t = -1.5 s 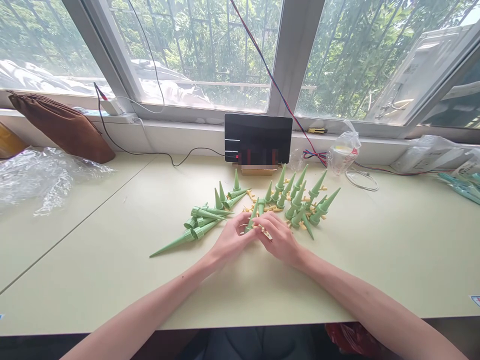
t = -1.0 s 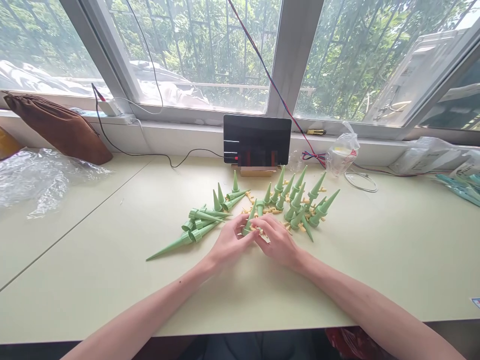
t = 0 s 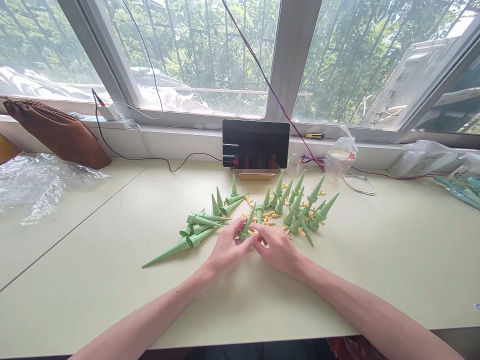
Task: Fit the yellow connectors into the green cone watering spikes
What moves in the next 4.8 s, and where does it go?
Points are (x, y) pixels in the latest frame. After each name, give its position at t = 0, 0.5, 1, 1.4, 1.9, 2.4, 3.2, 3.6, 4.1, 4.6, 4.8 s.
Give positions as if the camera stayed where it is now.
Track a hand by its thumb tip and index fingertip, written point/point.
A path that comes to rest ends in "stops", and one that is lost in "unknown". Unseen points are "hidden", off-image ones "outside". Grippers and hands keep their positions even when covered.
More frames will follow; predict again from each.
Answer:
green cone watering spike: (248, 224) (248, 225) (249, 226) (248, 224) (249, 218) (256, 222) (259, 230) (260, 227) (258, 230) (257, 237) (257, 240)
small yellow connector: (251, 233) (252, 234) (251, 234) (252, 231) (256, 221) (262, 229) (265, 233) (264, 234) (263, 235) (262, 239) (262, 241)
left hand: (259, 234)/(258, 222) (258, 235)/(258, 221) (258, 235)/(259, 221) (259, 233)/(259, 220) (256, 231)/(254, 213) (257, 236)/(259, 222) (260, 239)/(265, 231) (258, 233)/(261, 231) (260, 235)/(260, 243) (260, 235)/(254, 252) (257, 235)/(253, 252)
right hand: (254, 238)/(249, 231) (255, 239)/(249, 234) (255, 238)/(251, 239) (256, 236)/(252, 239) (258, 226)/(257, 220) (273, 216)/(272, 249) (267, 218)/(267, 254) (267, 215)/(269, 253) (265, 221)/(270, 255) (264, 227)/(270, 256) (264, 229)/(270, 256)

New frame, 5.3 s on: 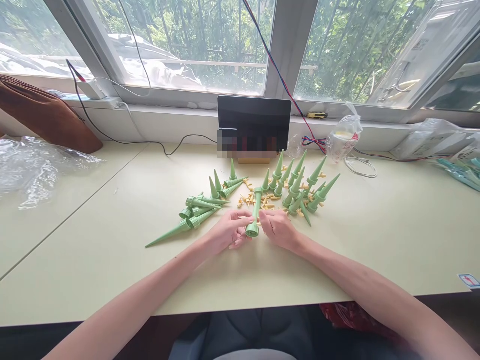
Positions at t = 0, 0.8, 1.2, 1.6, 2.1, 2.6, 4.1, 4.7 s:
green cone watering spike: (254, 224) (256, 220) (256, 220) (258, 215) (258, 214) (261, 210) (257, 223) (258, 223)
small yellow connector: (259, 223) (262, 221) (262, 220) (263, 218) (264, 217) (266, 215) (263, 222) (264, 224)
left hand: (257, 219)/(256, 222) (256, 213)/(256, 222) (256, 215)/(255, 225) (260, 219)/(263, 214) (259, 222)/(263, 213) (258, 217)/(259, 212) (255, 213)/(254, 226) (258, 224)/(253, 239)
right hand: (261, 214)/(269, 235) (266, 213)/(269, 229) (265, 212)/(270, 229) (268, 208)/(270, 229) (268, 205)/(273, 227) (270, 200)/(276, 224) (270, 215)/(273, 233) (270, 215)/(269, 233)

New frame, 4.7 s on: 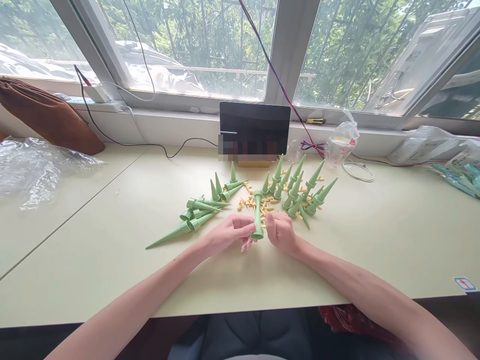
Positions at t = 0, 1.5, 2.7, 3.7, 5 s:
green cone watering spike: (258, 225) (259, 217) (256, 224) (259, 222) (260, 215)
left hand: (258, 227)/(252, 241) (255, 221)/(258, 223) (257, 222)/(249, 234) (260, 227)/(256, 236) (257, 220)/(258, 224)
right hand: (270, 217)/(268, 235) (269, 205)/(277, 227) (265, 216)/(272, 236) (270, 216)/(271, 232) (270, 206)/(280, 224)

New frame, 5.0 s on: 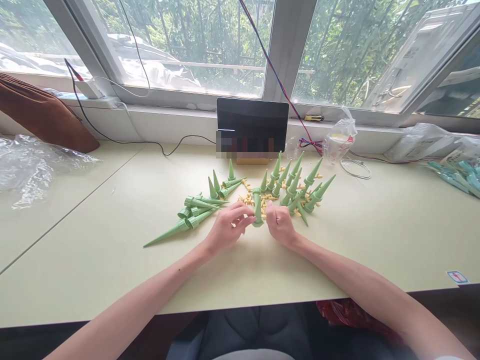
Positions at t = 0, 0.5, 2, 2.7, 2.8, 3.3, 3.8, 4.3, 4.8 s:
green cone watering spike: (258, 212) (255, 220) (256, 217) (257, 216) (257, 216) (255, 220) (254, 230) (259, 217) (259, 216)
small yellow connector: (264, 216) (260, 222) (261, 217) (262, 219) (262, 219) (260, 223) (260, 231) (265, 221) (264, 219)
left hand: (255, 217)/(257, 221) (258, 219)/(250, 230) (257, 224)/(263, 217) (258, 223)/(256, 226) (258, 224)/(256, 227) (256, 226)/(255, 233) (258, 226)/(245, 241) (259, 226)/(263, 227) (259, 226)/(259, 227)
right hand: (268, 203)/(278, 222) (265, 210)/(275, 230) (266, 206)/(272, 228) (266, 207)/(276, 224) (266, 207)/(276, 225) (264, 213)/(272, 233) (260, 222)/(267, 235) (271, 211)/(273, 229) (267, 209)/(273, 229)

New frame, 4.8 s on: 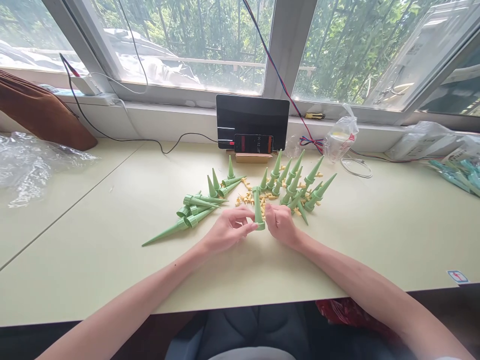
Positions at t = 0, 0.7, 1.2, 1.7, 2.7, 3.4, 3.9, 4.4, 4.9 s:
green cone watering spike: (259, 215) (260, 211) (257, 215) (255, 225) (257, 217) (260, 217) (259, 218) (256, 230) (258, 223)
small yellow connector: (264, 218) (265, 215) (262, 219) (261, 225) (262, 221) (263, 221) (264, 222) (262, 230) (264, 223)
left hand: (259, 225)/(259, 226) (257, 221)/(259, 215) (258, 220)/(258, 223) (258, 221)/(249, 234) (263, 229)/(262, 229) (258, 222)/(261, 216) (261, 225)/(256, 228) (260, 229)/(245, 238) (259, 222)/(253, 236)
right hand: (267, 208)/(273, 228) (266, 200)/(275, 226) (264, 205)/(274, 224) (265, 215)/(271, 231) (268, 210)/(270, 230) (269, 204)/(277, 225) (268, 207)/(276, 228) (265, 218)/(271, 234) (267, 212)/(268, 229)

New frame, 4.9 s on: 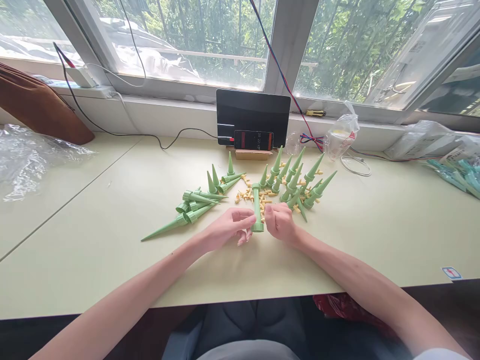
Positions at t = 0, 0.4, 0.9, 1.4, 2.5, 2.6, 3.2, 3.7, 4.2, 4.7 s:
green cone watering spike: (257, 220) (257, 213) (255, 216) (258, 210) (259, 213) (259, 213) (260, 214) (258, 213) (255, 211) (256, 217)
left hand: (258, 218)/(252, 232) (263, 225)/(265, 227) (256, 220)/(262, 212) (254, 216)/(258, 216) (260, 220)/(260, 223) (260, 221)/(261, 222) (252, 218)/(262, 211) (255, 216)/(257, 216) (258, 217)/(251, 223) (258, 217)/(255, 226)
right hand: (266, 209)/(267, 226) (266, 207)/(268, 226) (261, 198)/(271, 220) (263, 197)/(273, 220) (269, 206)/(272, 223) (269, 206)/(272, 223) (262, 197)/(271, 221) (261, 199)/(270, 222) (261, 201)/(271, 220) (264, 206)/(270, 225)

